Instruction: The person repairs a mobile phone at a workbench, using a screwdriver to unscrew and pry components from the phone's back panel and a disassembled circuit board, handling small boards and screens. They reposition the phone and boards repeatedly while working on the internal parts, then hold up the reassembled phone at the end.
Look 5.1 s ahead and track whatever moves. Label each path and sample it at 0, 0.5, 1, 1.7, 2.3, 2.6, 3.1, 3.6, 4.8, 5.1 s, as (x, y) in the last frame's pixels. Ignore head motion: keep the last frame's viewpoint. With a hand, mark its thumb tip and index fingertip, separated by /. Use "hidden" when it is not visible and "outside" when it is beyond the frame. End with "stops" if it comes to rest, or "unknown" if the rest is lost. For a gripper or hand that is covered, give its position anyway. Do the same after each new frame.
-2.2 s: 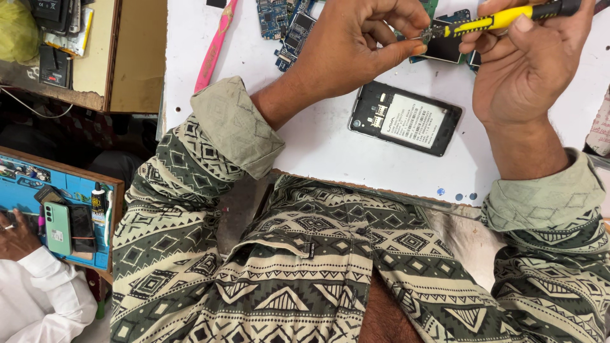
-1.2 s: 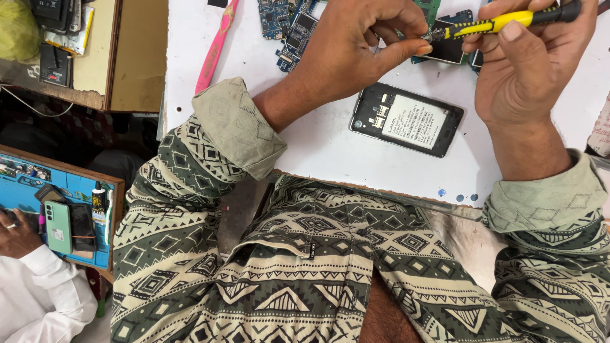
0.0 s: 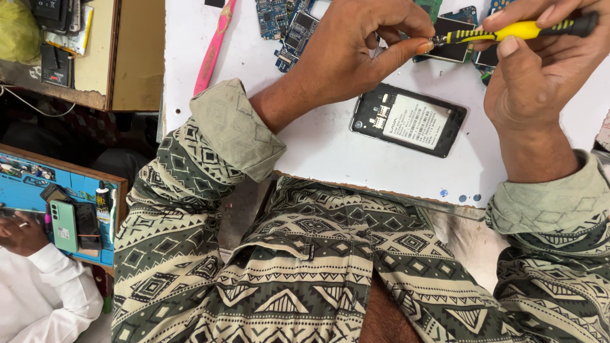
yellow and black screwdriver: (515, 31) (523, 23) (536, 22) (554, 52) (543, 72) (543, 75) (538, 56) (527, 58) (446, 97) (399, 110)
left hand: (423, 47)/(425, 33) (412, 33)/(416, 25) (409, 22)/(409, 47) (416, 39)/(420, 51) (417, 41)/(422, 54) (417, 42)/(422, 55) (409, 45)/(416, 61) (411, 55)/(419, 66) (398, 37)/(389, 33) (394, 63)/(399, 32)
right hand: (505, 40)/(547, 25) (530, 35)/(539, 17) (569, 35)/(547, 19) (544, 68)/(558, 28) (521, 74)/(535, 48) (518, 76)/(581, 51) (503, 69)/(603, 61) (486, 71)/(536, 49) (415, 108)/(456, 73) (383, 117)/(436, 86)

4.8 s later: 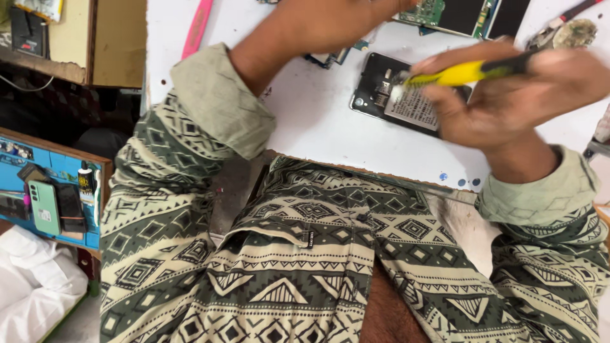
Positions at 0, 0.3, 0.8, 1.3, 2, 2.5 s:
yellow and black screwdriver: (464, 73) (409, 88) (395, 92) (362, 102) (380, 86) (386, 82)
left hand: (409, 10)/(398, 6) (403, 39)/(411, 3) (400, 38)/outside (388, 36)/outside (382, 71)/(380, 26) (383, 70)/(382, 30)
right hand: (428, 85)/(478, 46) (389, 97)/(453, 61) (379, 114)/(420, 73) (358, 124)/(385, 75) (365, 126)/(411, 55) (370, 111)/(415, 49)

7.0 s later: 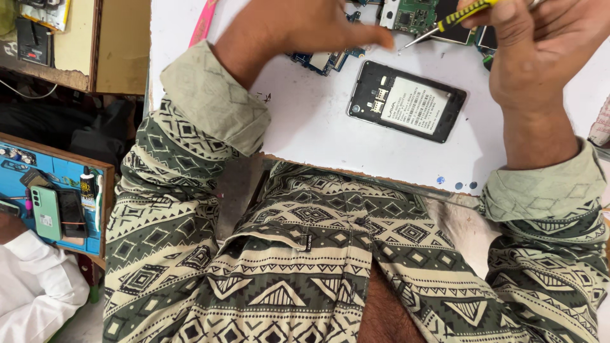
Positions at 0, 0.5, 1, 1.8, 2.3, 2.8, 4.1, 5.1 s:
yellow and black screwdriver: (474, 10) (498, 2) (507, 1) outside outside (510, 5) (505, 12) (499, 17)
left hand: (374, 53)/(351, 13) (420, 48)/(425, 20) (423, 47)/(422, 19) (422, 30)/(424, 5) (418, 26)/(422, 4) (421, 24)/(413, 6) (420, 25)/(416, 8) (413, 26)/(411, 17)
right hand: (501, 7)/(485, 11) outside/(512, 15) outside outside (490, 5)/outside (482, 8)/outside (480, 21)/outside (474, 24)/(539, 2)

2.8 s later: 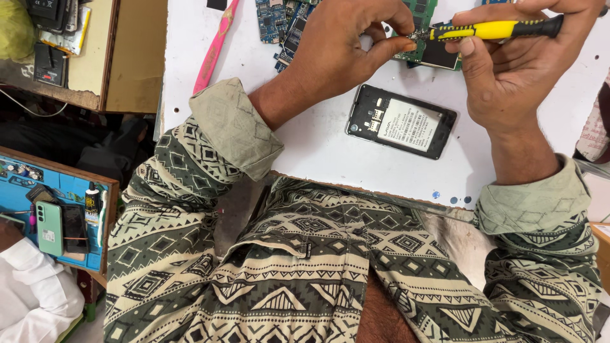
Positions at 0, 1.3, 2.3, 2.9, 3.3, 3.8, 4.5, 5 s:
yellow and black screwdriver: (490, 30) (486, 36) (481, 40) (448, 40) (454, 32) (457, 31) (472, 24) (520, 32)
left hand: (411, 47)/(403, 31) (410, 47)/(406, 32) (404, 48)/(402, 40) (386, 57)/(385, 45) (391, 51)/(388, 38) (393, 49)/(393, 39) (395, 43)/(399, 31) (393, 31)/(399, 18)
right hand: (466, 33)/(526, 8) (465, 44)/(525, 18) (459, 47)/(517, 28) (430, 48)/(468, 19) (437, 40)/(475, 11) (439, 39)/(479, 8) (458, 26)/outside (506, 32)/(579, 6)

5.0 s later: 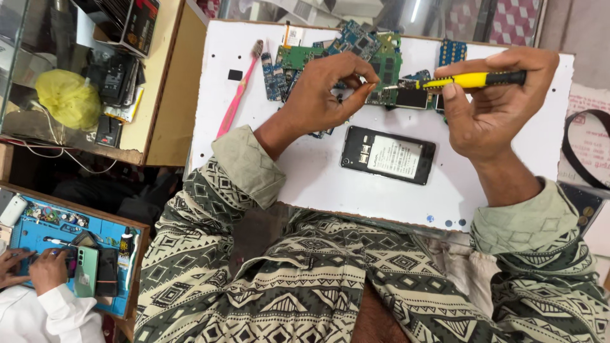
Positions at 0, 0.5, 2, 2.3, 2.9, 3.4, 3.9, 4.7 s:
yellow and black screwdriver: (464, 81) (431, 92) (441, 107) (441, 106) (442, 103) (439, 102) (439, 92) (443, 94)
left hand: (370, 88)/(373, 79) (365, 74)/(363, 67) (386, 117)/(379, 107) (383, 114)/(381, 105) (384, 113)/(381, 104) (383, 113)/(380, 104) (381, 111)/(379, 102) (382, 108)/(385, 100)
right hand: (454, 81)/(500, 60) (422, 93)/(448, 73) (424, 109)/(463, 100) (425, 107)/(462, 99) (431, 105)/(464, 95) (427, 106)/(462, 93) (421, 99)/(470, 75) (424, 97)/(477, 80)

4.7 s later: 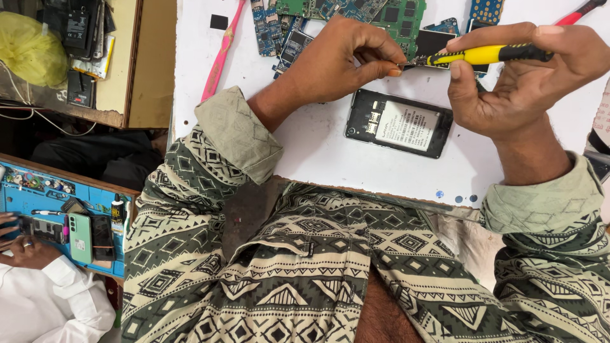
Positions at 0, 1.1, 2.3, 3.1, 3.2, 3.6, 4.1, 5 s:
yellow and black screwdriver: (479, 55) (471, 75) (434, 74) (426, 76) (425, 75) (420, 73) stops
left hand: (396, 70)/(401, 61) (388, 104)/(416, 71) (359, 64)/(388, 61) (368, 107)/(385, 75) (366, 114)/(382, 82) (366, 116)/(378, 89) (364, 114)/(375, 87) (364, 116)/(373, 87)
right hand: (453, 58)/(532, 38) (456, 83)/(524, 58) (418, 83)/(472, 57) (411, 95)/(465, 63) (414, 94)/(463, 62) (409, 95)/(464, 51) (406, 97)/(456, 48) (395, 101)/(451, 51)

